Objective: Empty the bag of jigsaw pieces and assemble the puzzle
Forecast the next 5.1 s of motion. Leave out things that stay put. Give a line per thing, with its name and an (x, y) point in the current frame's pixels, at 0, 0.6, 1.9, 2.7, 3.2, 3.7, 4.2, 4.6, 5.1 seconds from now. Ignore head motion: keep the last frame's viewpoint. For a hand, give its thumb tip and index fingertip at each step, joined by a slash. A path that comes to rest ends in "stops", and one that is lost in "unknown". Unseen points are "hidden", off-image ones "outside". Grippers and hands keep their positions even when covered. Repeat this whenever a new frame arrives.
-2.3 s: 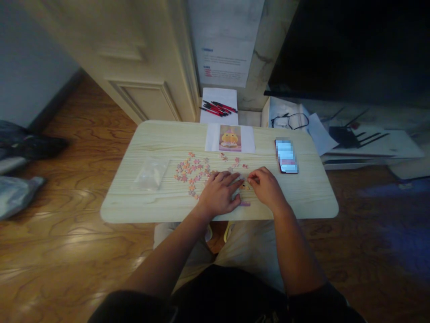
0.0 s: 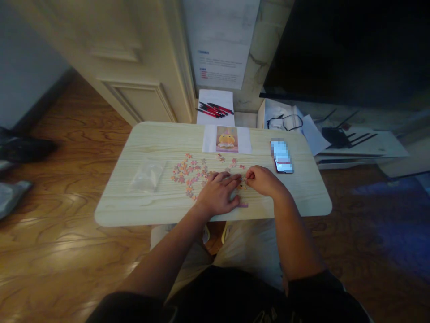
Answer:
left hand: (238, 198)/(242, 181) (240, 198)/(244, 180) (240, 197)/(244, 181) (240, 198)/(244, 180) (222, 177)/(228, 183) (191, 168)/(202, 178) (188, 174)/(196, 184) (178, 172)/(189, 182) (224, 208)/(227, 201)
right hand: (249, 181)/(247, 180) (247, 178)/(246, 175) (248, 176)/(243, 173) (247, 175)/(242, 176) (243, 185)/(240, 184) (212, 209)/(205, 203) (195, 212)/(194, 208) (191, 214)/(191, 207) (230, 202)/(229, 191)

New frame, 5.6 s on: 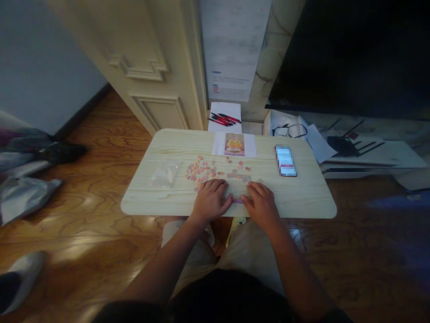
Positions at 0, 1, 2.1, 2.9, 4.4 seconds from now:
yellow-orange jigsaw piece: hidden hidden (214, 173) (214, 184) (242, 188)
left hand: (231, 196)/(230, 188) (232, 204)/(233, 200) (201, 199)/(205, 197) (198, 193)/(197, 189) (235, 209)/(237, 202)
right hand: (244, 196)/(245, 187) (238, 196)/(236, 187) (216, 173)/(214, 172) (216, 186)/(214, 185) (244, 188)/(242, 189)

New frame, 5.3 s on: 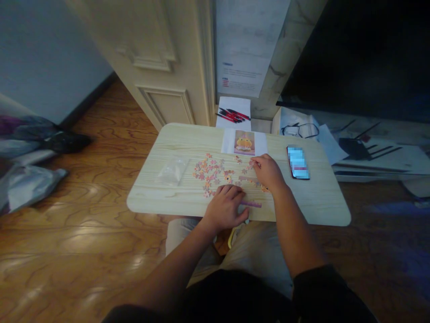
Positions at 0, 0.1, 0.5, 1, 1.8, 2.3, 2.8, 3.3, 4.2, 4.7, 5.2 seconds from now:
pink jigsaw piece: (251, 162) (250, 161) (251, 163) (251, 164) (246, 185) (244, 186) stops
left hand: (248, 210)/(246, 197) (246, 207)/(243, 197) (247, 204)/(245, 190) (247, 203)/(247, 184) (244, 199)/(243, 187) (244, 203)/(246, 192) (225, 197)/(227, 192) (230, 204)/(230, 200) (198, 195)/(201, 189) (201, 197)/(200, 191) (194, 194)/(197, 188)
right hand: (253, 163)/(250, 160) (251, 162)/(248, 160) (252, 164)/(250, 162) (256, 163)/(250, 161) (247, 185)/(247, 183) (253, 186)/(249, 185) (254, 187)/(247, 185) (243, 191)/(241, 190) (232, 197)/(227, 195) (217, 185)/(215, 182) (223, 185)/(220, 187)

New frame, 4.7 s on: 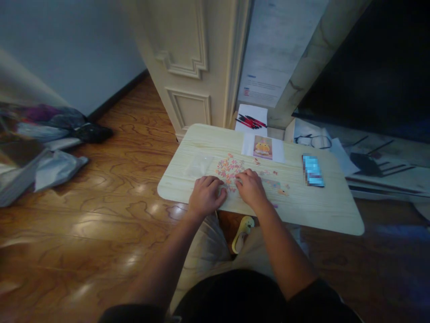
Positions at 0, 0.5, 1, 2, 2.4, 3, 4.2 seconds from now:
pale pink jigsaw piece: hidden hidden hidden hidden (236, 165) (234, 163) (309, 198)
pastel jigsaw piece: hidden hidden hidden hidden hidden (222, 162) (301, 195)
left hand: (224, 190)/(223, 185) (217, 188)/(220, 183) (224, 189)/(225, 184) (227, 189)/(228, 179) (227, 184)/(227, 177) (220, 161)/(220, 163) (301, 198)/(299, 196)
right hand: (237, 182)/(235, 179) (243, 183)/(240, 184) (229, 187)/(229, 185) (236, 180)/(233, 175) (238, 167)/(235, 165) (237, 164)/(234, 163) (312, 201)/(310, 196)

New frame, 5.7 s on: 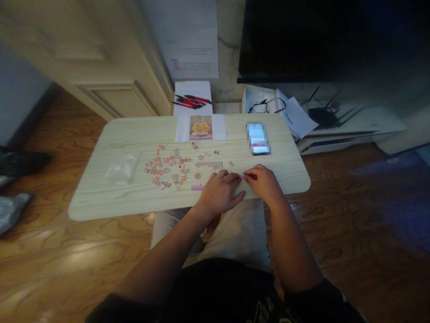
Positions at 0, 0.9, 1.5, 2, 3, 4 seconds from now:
pale pink jigsaw piece: hidden hidden (173, 158) (176, 157) (195, 156) (231, 174)
left hand: (244, 194)/(243, 182) (175, 177)/(178, 175) (161, 188)/(164, 186) (152, 168)/(155, 165) (154, 165)/(156, 164) (224, 189)/(228, 180)
right hand: (247, 176)/(243, 174) (203, 169)/(199, 167) (174, 157)/(175, 158) (179, 157)/(178, 157) (197, 157)/(194, 156) (235, 175)/(231, 174)

